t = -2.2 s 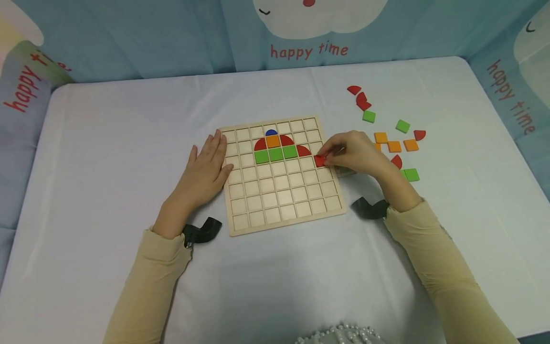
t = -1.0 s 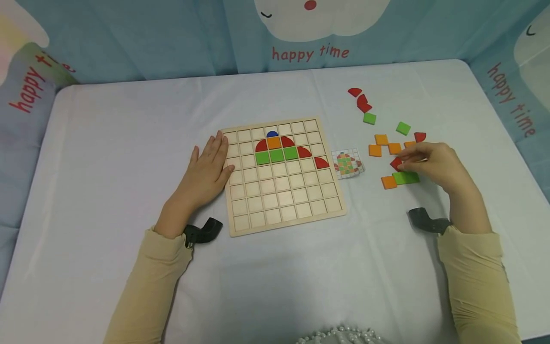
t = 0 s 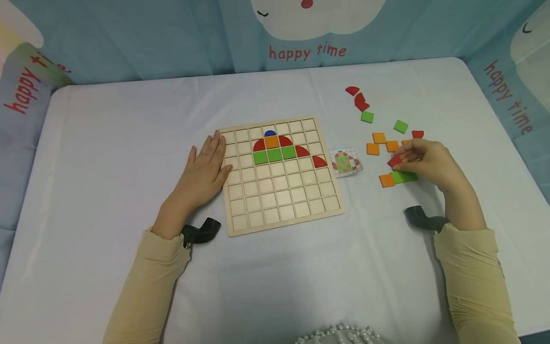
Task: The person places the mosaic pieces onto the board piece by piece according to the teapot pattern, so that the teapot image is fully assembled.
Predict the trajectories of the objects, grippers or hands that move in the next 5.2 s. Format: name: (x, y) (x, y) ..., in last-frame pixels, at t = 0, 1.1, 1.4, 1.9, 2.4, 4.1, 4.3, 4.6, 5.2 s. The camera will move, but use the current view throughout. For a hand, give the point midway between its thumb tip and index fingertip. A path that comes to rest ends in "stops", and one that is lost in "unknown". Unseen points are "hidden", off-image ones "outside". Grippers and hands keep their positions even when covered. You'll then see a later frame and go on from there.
red quarter-circle tile: (394, 161) (385, 156) (375, 157) (349, 167) (330, 174) (323, 173) stops
right hand: (394, 160) (385, 150) (375, 150) (350, 162) (330, 167) (352, 148) (366, 142) (375, 140) (374, 148)

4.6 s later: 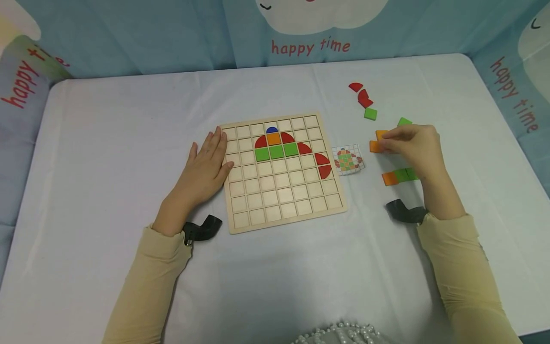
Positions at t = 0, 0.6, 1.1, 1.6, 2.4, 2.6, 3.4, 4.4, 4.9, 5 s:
orange square tile: (376, 146) (376, 146) (376, 147) (377, 146) (339, 138) (317, 142) (269, 164) (265, 169) stops
right hand: (379, 138) (377, 146) (377, 148) (377, 145) (338, 136) (315, 139) (265, 162) (263, 167) (270, 157) (279, 153)

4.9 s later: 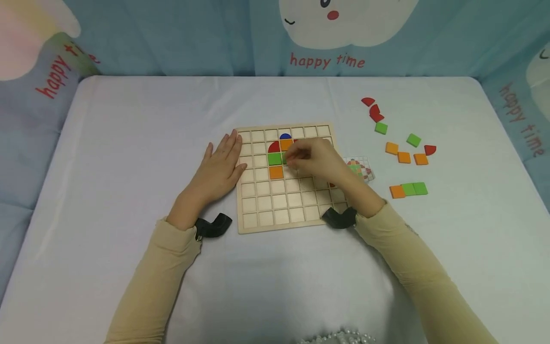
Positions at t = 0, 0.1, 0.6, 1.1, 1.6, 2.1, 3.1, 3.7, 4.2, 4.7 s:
green square tile: (381, 128) (381, 128) (381, 128) (381, 128) (381, 128) (381, 128) (382, 128) (380, 125) (348, 132) (317, 153)
right hand: (283, 161) (291, 158) (358, 148) (388, 146) (400, 147) (401, 146) (380, 127) (381, 124) (350, 130) (317, 150)

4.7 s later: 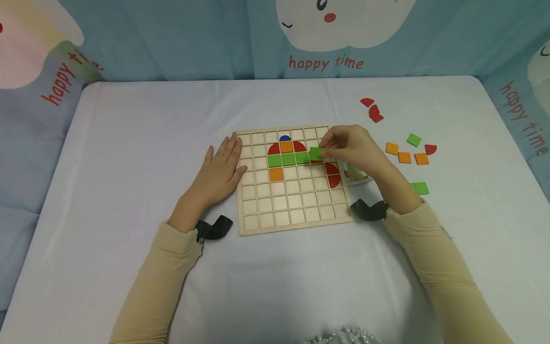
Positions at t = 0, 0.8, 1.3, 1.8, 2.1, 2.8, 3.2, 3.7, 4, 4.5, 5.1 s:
green square tile: (316, 154) (293, 172) stops
right hand: (317, 151) (294, 169) (293, 169) (294, 166) (307, 158) (363, 141) (389, 137) (394, 142) (393, 143) stops

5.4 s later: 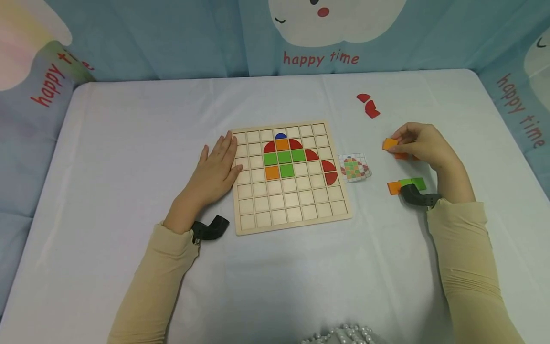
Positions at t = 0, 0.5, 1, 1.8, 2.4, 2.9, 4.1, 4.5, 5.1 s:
orange square tile: (390, 144) (389, 141) (388, 136) (358, 142) (315, 158) (302, 168) stops
right hand: (390, 143) (389, 140) (387, 136) (358, 140) (313, 156) (299, 165) (328, 157) (375, 150) (401, 149)

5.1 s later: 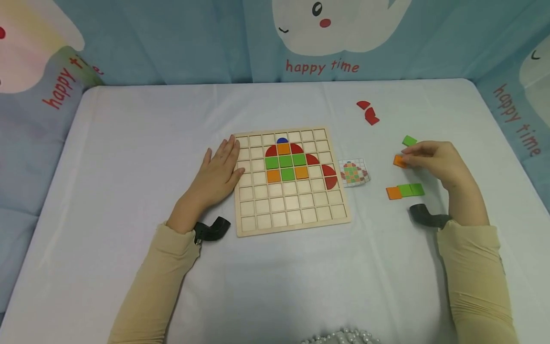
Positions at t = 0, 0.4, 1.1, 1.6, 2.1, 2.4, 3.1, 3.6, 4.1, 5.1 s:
orange square tile: (400, 161) (399, 160) (400, 161) (400, 161) (399, 160) (397, 160) (390, 166) (384, 173) stops
right hand: (400, 154) (403, 156) (399, 160) (400, 160) (399, 160) (399, 159) (389, 164) (383, 170) (401, 178) (419, 193)

